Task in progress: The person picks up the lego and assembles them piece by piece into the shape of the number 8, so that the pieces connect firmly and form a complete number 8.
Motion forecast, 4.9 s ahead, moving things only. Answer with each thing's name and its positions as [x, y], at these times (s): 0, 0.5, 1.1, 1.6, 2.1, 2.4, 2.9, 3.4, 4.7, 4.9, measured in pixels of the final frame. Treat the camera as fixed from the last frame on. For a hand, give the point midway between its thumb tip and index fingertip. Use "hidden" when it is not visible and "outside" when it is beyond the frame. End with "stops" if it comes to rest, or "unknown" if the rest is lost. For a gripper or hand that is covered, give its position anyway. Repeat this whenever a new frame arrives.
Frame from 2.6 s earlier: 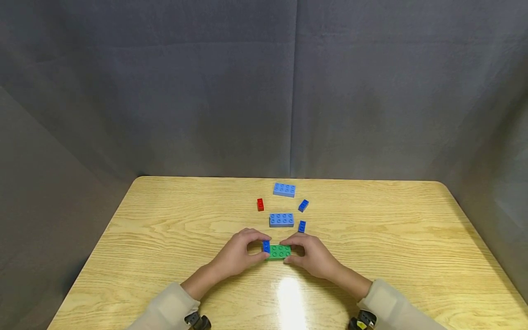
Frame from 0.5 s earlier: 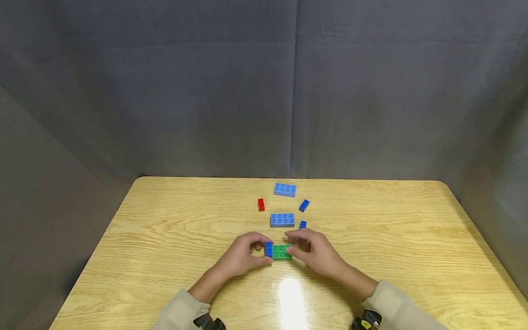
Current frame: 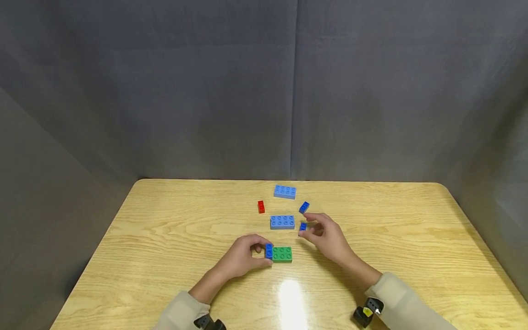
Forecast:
small dark blue lego brick: [303, 227] [303, 227] [303, 228] [302, 230] [294, 242] [291, 248] [290, 251] stops
left hand: [273, 249] [274, 249] [274, 250] [274, 250] [274, 249] [274, 249] [273, 249] [273, 249] [274, 246] [273, 236]
right hand: [300, 221] [300, 225] [301, 226] [299, 228] [291, 239] [287, 245] [286, 247] stops

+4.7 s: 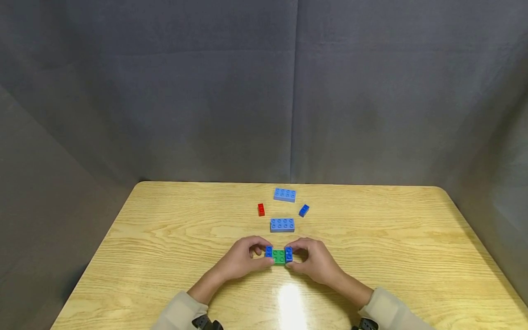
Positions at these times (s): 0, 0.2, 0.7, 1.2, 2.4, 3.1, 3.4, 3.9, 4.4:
left hand: [274, 249] [272, 239] [275, 220] [284, 217] [283, 221] [283, 222] [282, 221] [280, 221] [277, 227]

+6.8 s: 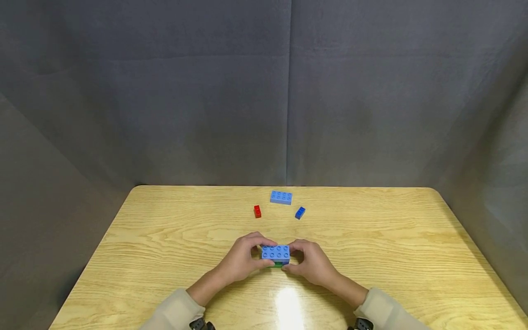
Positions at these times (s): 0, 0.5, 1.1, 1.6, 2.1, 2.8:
right hand: [282, 257] [282, 257] [282, 257] [295, 218] [300, 205] [297, 210]

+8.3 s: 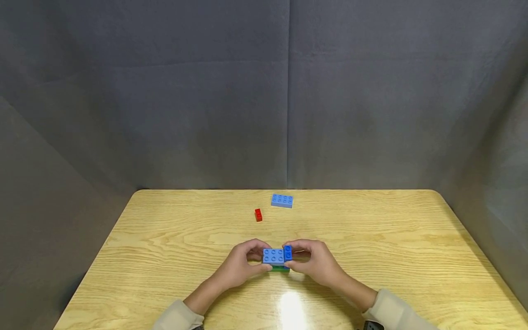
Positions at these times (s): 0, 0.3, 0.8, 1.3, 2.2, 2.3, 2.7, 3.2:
left hand: [272, 254] [269, 243] [263, 219] [261, 210] [261, 210] [261, 211] [261, 212] [264, 217]

